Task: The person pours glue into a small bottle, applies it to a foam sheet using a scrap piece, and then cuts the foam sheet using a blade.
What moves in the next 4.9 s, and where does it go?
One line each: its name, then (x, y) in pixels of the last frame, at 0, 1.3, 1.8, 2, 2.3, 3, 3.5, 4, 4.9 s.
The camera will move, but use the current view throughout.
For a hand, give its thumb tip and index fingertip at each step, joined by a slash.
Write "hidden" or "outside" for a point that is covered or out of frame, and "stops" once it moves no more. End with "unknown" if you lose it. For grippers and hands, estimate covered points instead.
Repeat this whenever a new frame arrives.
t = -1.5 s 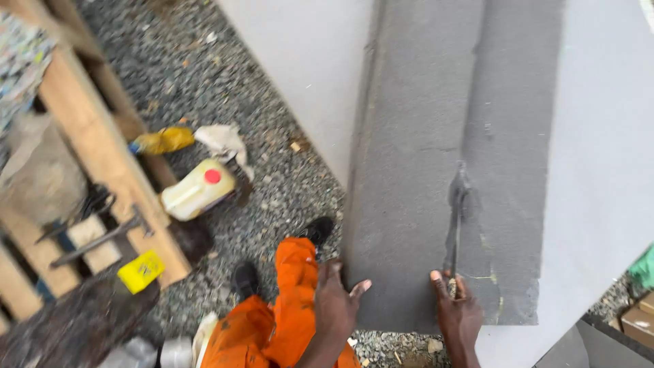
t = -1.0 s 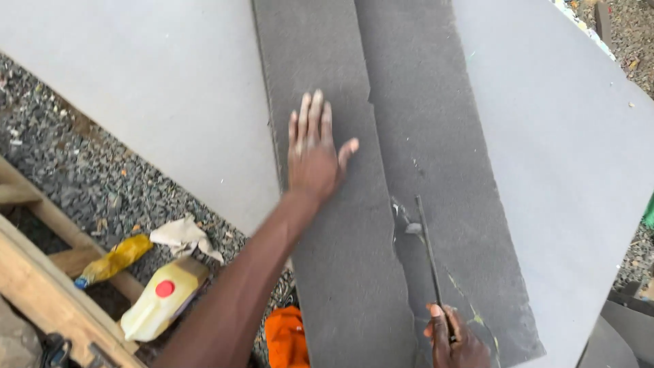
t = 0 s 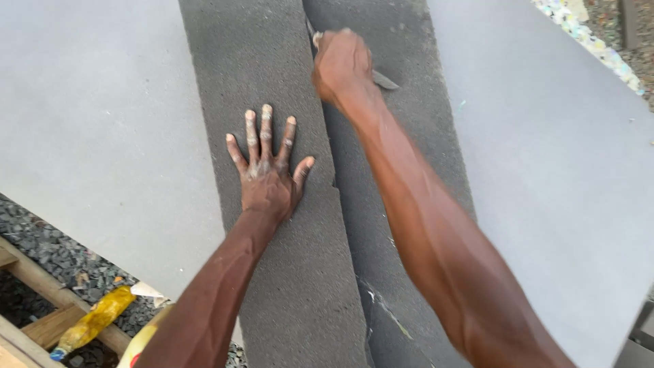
long knife: (311, 31) outside outside outside outside (307, 20) (306, 24) (315, 63) (395, 21)
dark grey foam strip: (276, 164) (305, 260) (211, 291) (136, 243) (66, 147) (71, 169) stops
cracked dark grey foam sheet: (409, 143) (409, 143) (409, 143) (409, 143) (409, 143) (409, 143) (409, 143) (409, 143) (362, 176)
left hand: (312, 159)/(292, 120) outside outside outside (137, 281)/(98, 265) (302, 200)/(266, 165) (305, 201)/(269, 165) (307, 204)/(273, 169) (250, 129)/(230, 116)
right hand: (332, 55)/(323, 74) outside unknown

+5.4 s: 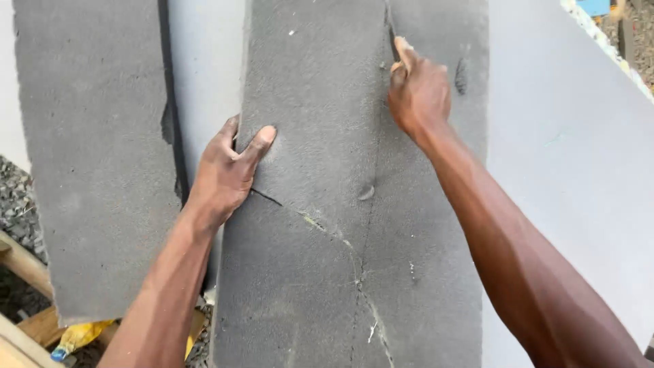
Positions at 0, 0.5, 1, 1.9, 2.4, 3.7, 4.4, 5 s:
long knife: (392, 31) (375, 45) (365, 49) (374, 52) (372, 192) (366, 77) (368, 100) (358, 125)
cracked dark grey foam sheet: (363, 169) (353, 168) (347, 168) (348, 162) (346, 162) (346, 154) (347, 159) (343, 169)
left hand: (271, 126)/(260, 115) (248, 145)/(217, 133) (243, 146)/(242, 124) (237, 120)/(201, 107) (274, 142)/(276, 122) (251, 104)/(224, 117) (232, 124)/(221, 116) (239, 126)/(197, 113)
right hand: (406, 69)/(411, 52) (396, 90)/(392, 71) (371, 77)/(369, 96) (389, 81)/(382, 61) (395, 292)/(392, 234) (366, 131)/(372, 114) (371, 150)/(369, 141) (360, 155)/(366, 135)

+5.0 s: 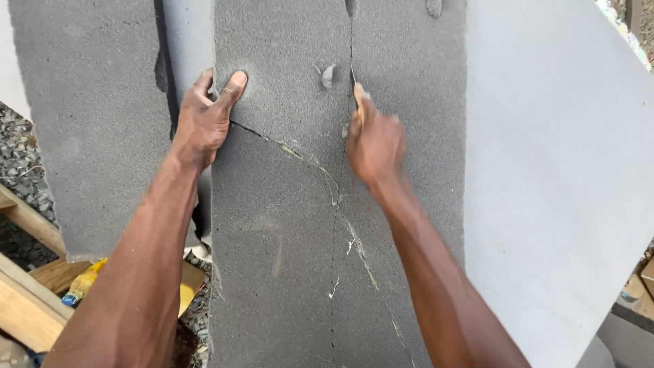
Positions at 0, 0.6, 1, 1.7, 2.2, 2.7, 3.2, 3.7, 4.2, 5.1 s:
long knife: (355, 80) (347, 168) (339, 205) (334, 229) (330, 226) (327, 215) (329, 209) (336, 238) (349, 279) (351, 271)
cracked dark grey foam sheet: (340, 123) (334, 128) (327, 128) (323, 126) (317, 127) (319, 126) (322, 119) (324, 115) (329, 108) (326, 111)
left hand: (244, 77)/(204, 70) (233, 81)/(197, 78) (228, 86)/(189, 78) (231, 91)/(184, 72) (216, 122)/(174, 111) (228, 233)/(186, 217) (229, 215)/(187, 203) (230, 211)/(191, 194) (229, 218)/(239, 204) (255, 342)/(207, 311)
right hand: (356, 107)/(363, 91) (355, 216)/(356, 183) (346, 261)/(349, 228) (342, 285)/(345, 251) (338, 282)/(343, 249) (336, 264)/(339, 234) (332, 251)/(340, 219) (346, 278)/(341, 245) (362, 343)/(362, 307) (352, 292)/(357, 310)

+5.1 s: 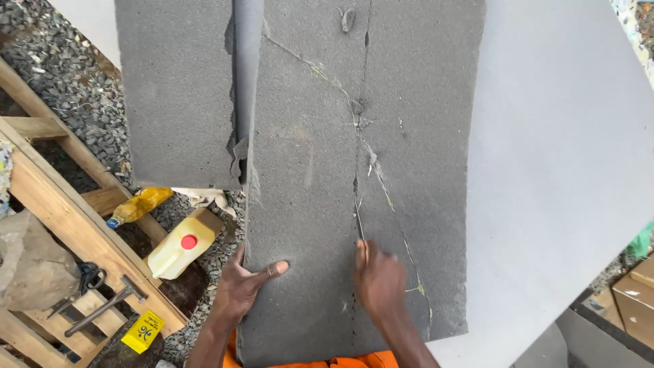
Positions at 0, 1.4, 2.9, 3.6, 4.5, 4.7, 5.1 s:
long knife: (361, 229) (365, 318) (367, 327) (364, 367) (360, 361) (325, 353) (226, 350)
cracked dark grey foam sheet: (363, 92) (368, 99) (364, 172) (359, 173) (398, 154) stops
cracked dark grey foam strip: hidden hidden hidden hidden (286, 196) (278, 163) (278, 163)
left hand: (282, 267)/(238, 245) (274, 255)/(256, 264) (324, 318)/(313, 307) (319, 324)/(294, 302) (297, 296)/(282, 287) (273, 336)/(275, 348) (234, 360)/(243, 362)
right hand: (360, 244)/(361, 261) (376, 364)/outside (367, 349)/(367, 363) outside outside outside outside

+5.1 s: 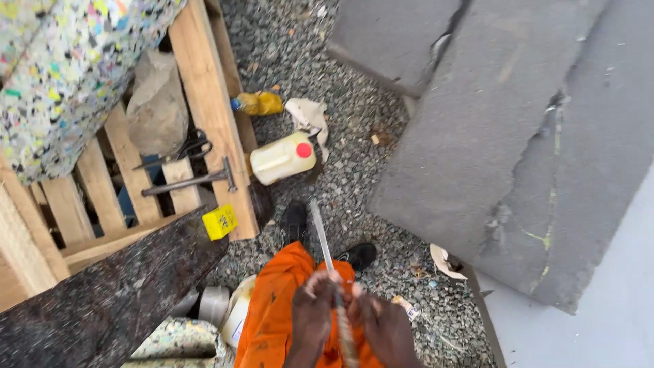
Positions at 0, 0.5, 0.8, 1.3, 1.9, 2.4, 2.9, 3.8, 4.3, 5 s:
long knife: (329, 264) (241, 238) (251, 243) (251, 237) outside hidden hidden outside outside hidden
small yellow bottle with blue cap: (259, 103) (259, 103) (256, 103) (268, 108) outside outside hidden hidden hidden hidden
left hand: (337, 277)/(342, 286) (254, 263)/(264, 267) (256, 269)/(270, 262) (256, 287)/(269, 278) outside unknown
right hand: (357, 293)/(360, 322) (276, 156)/(285, 166) (262, 127)/(267, 95) (260, 119)/(270, 104) outside outside unknown

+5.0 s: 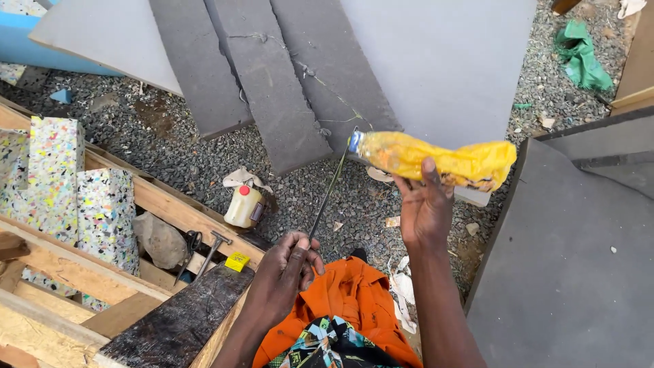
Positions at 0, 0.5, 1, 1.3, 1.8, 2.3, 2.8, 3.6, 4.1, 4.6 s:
long knife: (328, 194) (331, 188) (331, 176) (317, 184) (318, 198) (320, 202) (318, 202) (331, 205) (318, 194) (320, 189)
small yellow bottle with blue cap: (434, 159) (441, 153) (407, 192) (420, 203) (409, 196) (420, 179) (406, 196) (437, 163) (403, 188) (398, 185)
left hand: (307, 237)/(319, 251) (310, 237)/(322, 249) (311, 236)/(313, 246) (301, 242)/(296, 230) (301, 249)/(295, 238) (298, 254)/(296, 244) (294, 252)/(291, 241) (302, 255)/(299, 238) (300, 242)/(316, 249) (305, 237)/(315, 244)
right hand: (425, 167)/(440, 152) (425, 159)/(452, 141) (398, 204)/(418, 185) (404, 212)/(421, 194) (369, 205)/(393, 184) (386, 182)/(404, 198) (386, 202)/(400, 211) (415, 161)/(433, 174) (415, 189)/(408, 184) (390, 191)/(412, 174)

